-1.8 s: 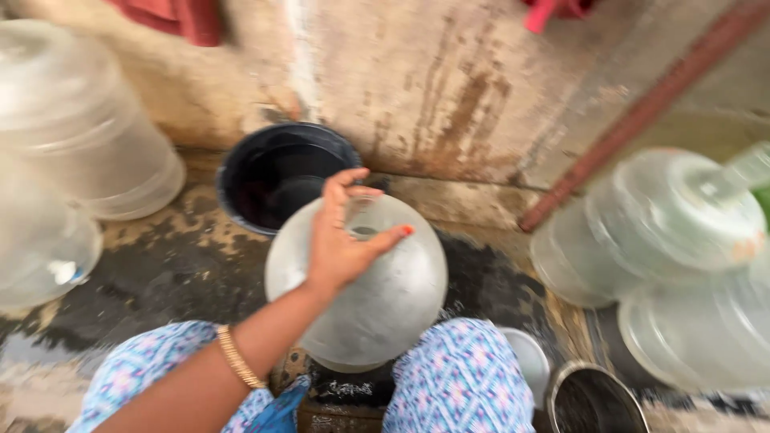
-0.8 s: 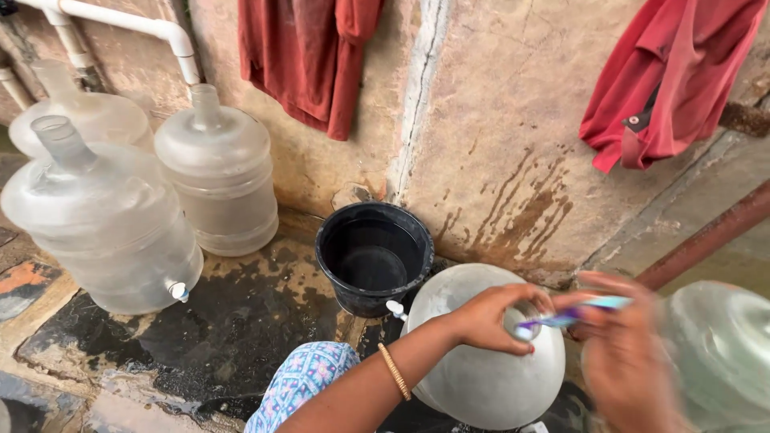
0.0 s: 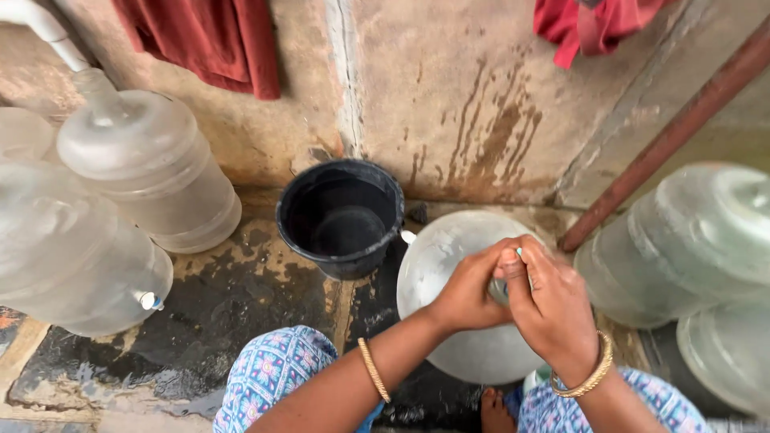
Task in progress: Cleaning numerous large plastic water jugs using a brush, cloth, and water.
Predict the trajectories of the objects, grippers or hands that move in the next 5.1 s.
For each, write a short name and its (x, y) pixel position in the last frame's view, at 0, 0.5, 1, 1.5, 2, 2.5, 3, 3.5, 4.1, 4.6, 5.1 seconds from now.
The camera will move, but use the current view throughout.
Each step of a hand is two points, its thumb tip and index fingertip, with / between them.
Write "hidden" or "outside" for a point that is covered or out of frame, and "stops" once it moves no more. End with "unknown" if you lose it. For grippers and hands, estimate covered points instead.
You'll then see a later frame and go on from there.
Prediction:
translucent plastic water jug with white tap: (476, 296) (478, 291) (467, 268) (467, 270) (477, 276) (484, 283) (462, 281) (454, 271) (460, 273) (469, 275) (471, 266)
purple and light blue toothbrush: (515, 265) (525, 281) (519, 278) (513, 275) (514, 257) (507, 256) (510, 258) (512, 259) (489, 272) (490, 270) (486, 265)
left hand: (527, 299)/(524, 244) (520, 318)/(522, 259) (515, 304)/(527, 247) (511, 291)/(520, 247) (511, 286)/(511, 246) (516, 290)/(520, 248) (490, 293)/(489, 240) (503, 284)/(501, 238) (504, 290)/(504, 240) (499, 300)/(501, 237) (504, 288)/(509, 237)
right hand: (507, 257)/(506, 260) (557, 228)/(539, 245) (513, 253)/(498, 263) (543, 245)/(532, 247) (503, 250)/(496, 266) (503, 244)/(493, 260) (495, 246)/(475, 258) (571, 226)/(554, 236) (508, 235)/(503, 239) (509, 231)/(496, 254) (515, 253)/(498, 269)

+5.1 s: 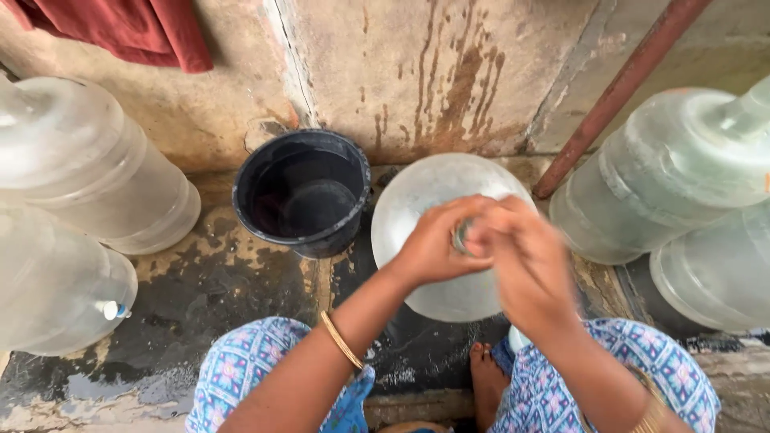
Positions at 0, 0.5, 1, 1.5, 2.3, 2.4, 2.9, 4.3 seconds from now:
translucent plastic water jug with white tap: (454, 237) (451, 243) (446, 242) (456, 243) (443, 260) (444, 258) (454, 266) (452, 272)
purple and light blue toothbrush: (468, 237) (474, 251) (485, 251) (487, 251) (489, 252) (500, 253) (481, 263) (475, 273)
left hand: (490, 258)/(492, 203) (493, 261)/(488, 220) (487, 262)/(484, 211) (484, 256)/(475, 206) (496, 268)/(494, 216) (498, 271)/(497, 222) (500, 284)/(494, 238) (487, 296)/(491, 251)
right hand: (498, 221)/(481, 239) (490, 212)/(488, 237) (512, 217)/(500, 249) (460, 211)/(457, 229) (518, 230)/(501, 233) (531, 223)/(509, 232) (496, 243)/(490, 242) (477, 237)/(481, 251)

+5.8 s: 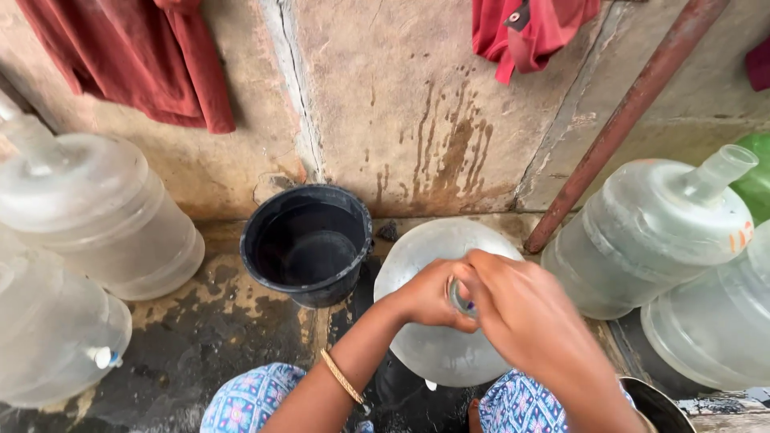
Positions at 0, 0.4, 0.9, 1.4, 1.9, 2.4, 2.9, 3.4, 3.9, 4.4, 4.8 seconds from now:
purple and light blue toothbrush: (468, 303) hidden hidden hidden (477, 292) (466, 272) (485, 264) (467, 281) (469, 272) (470, 269) (465, 287)
left hand: (477, 325)/(489, 282) (466, 317)/(472, 284) (466, 325)/(478, 293) (494, 332)/(486, 276) (491, 326)/(506, 245) (492, 287)/(486, 267) (496, 294)/(489, 271) (494, 301)/(488, 270) (495, 306)/(480, 277) (491, 300)/(489, 264) (481, 302)/(479, 273)
right hand: (464, 272)/(476, 283) (467, 273)/(470, 280) (453, 279)/(470, 285) (464, 278)/(471, 279) (486, 286)/(480, 274) (474, 265)/(470, 257) (487, 246)/(481, 242) (467, 263)/(469, 261) (472, 245)/(473, 252) (471, 250)/(466, 248) (458, 265)/(455, 264)

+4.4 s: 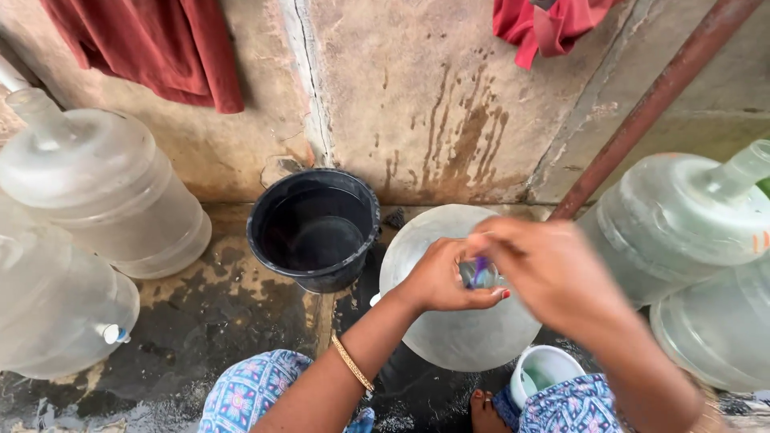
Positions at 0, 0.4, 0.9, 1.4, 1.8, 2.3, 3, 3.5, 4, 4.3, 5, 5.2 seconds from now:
translucent plastic water jug with white tap: (461, 286) (462, 294) (464, 288) (465, 281) (482, 279) (489, 282) (483, 295) (486, 294) (484, 297) (483, 294) (490, 301) (486, 295)
purple and light blue toothbrush: (480, 265) (474, 283) (476, 269) hidden hidden hidden (518, 253) (503, 267) (520, 269) (528, 267) (536, 276) (539, 279)
left hand: (500, 297)/(499, 261) (489, 299)/(488, 270) (496, 299)/(487, 272) (487, 291)/(486, 269) (497, 286)/(498, 257) (510, 296)/(506, 261) (516, 297)/(510, 253) (510, 297)/(507, 248) (513, 305)/(512, 256) (507, 302)/(509, 258) (498, 311)/(507, 270) (497, 306)/(503, 267)
right hand: (481, 246)/(476, 244) (468, 261)/(465, 259) (476, 248)/(476, 252) (484, 252)/(480, 252) (499, 268)/(487, 262) (498, 246)/(501, 253) (513, 226)/(506, 233) (489, 235)/(500, 247) (511, 230)/(497, 234) (518, 234)/(512, 246) (508, 247)/(513, 255) (524, 245)/(533, 259)

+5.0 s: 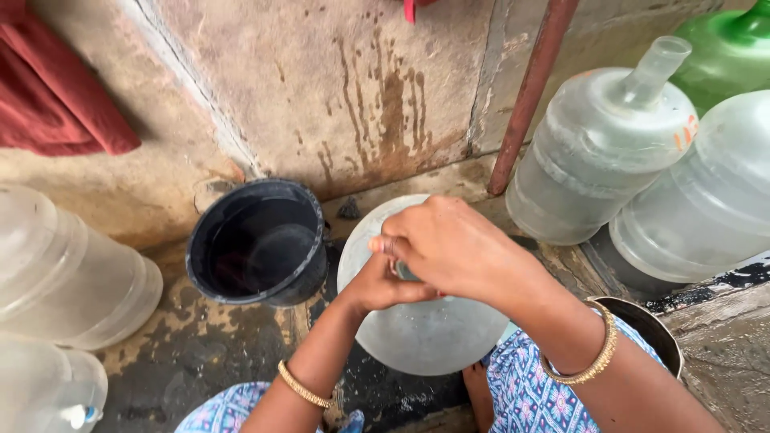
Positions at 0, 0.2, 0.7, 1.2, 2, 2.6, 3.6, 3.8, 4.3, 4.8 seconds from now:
translucent plastic water jug with white tap: (423, 285) (416, 281) (427, 276) (397, 283) (387, 285) (384, 283) (401, 270) (384, 273) (383, 269) (369, 279)
purple and light blue toothbrush: (425, 266) (427, 268) hidden hidden (384, 277) (389, 281) hidden hidden (360, 261) (365, 265)
left hand: (432, 294)/(434, 249) (428, 290)/(428, 247) (447, 265)/(421, 241) (439, 292)/(428, 233) (423, 287)/(416, 256) (419, 286)/(418, 250) (430, 269)/(412, 239) (411, 275)/(409, 227) (400, 260)/(400, 231) (407, 268)/(394, 234)
right hand: (390, 243)/(403, 247) (401, 238)/(421, 246) (389, 239)/(406, 239) (386, 258)/(396, 257) (381, 245)/(378, 243) (386, 265)/(379, 265) (380, 244)/(376, 243) (371, 250)/(373, 246) (363, 268)/(363, 263) (367, 260)/(364, 255)

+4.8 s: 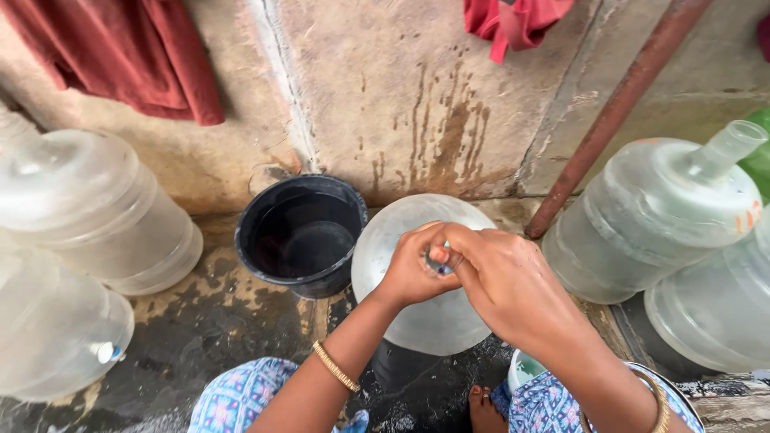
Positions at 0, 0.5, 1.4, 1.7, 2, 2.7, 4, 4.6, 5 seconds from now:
translucent plastic water jug with white tap: (430, 274) (430, 280) (427, 277) (429, 280) (435, 276) (446, 272) (454, 274) (453, 274) (448, 269)
purple and light blue toothbrush: (444, 256) (433, 258) (456, 263) (461, 264) (457, 265) (459, 266) (463, 253) (462, 251) (453, 248)
left hand: (467, 271)/(460, 239) (462, 272)/(454, 241) (486, 288)/(479, 252) (484, 287)/(474, 254) (481, 282)/(474, 248) (480, 279)/(473, 240) (477, 288)/(477, 250) (487, 265)/(480, 235) (479, 265)/(472, 234)
right hand: (447, 252)/(444, 247) (434, 252)/(430, 244) (461, 254)/(463, 244) (476, 249)/(473, 240) (469, 254)/(463, 253) (466, 251)/(459, 245) (459, 237)/(460, 236) (470, 227)/(469, 227) (458, 228)/(454, 230)

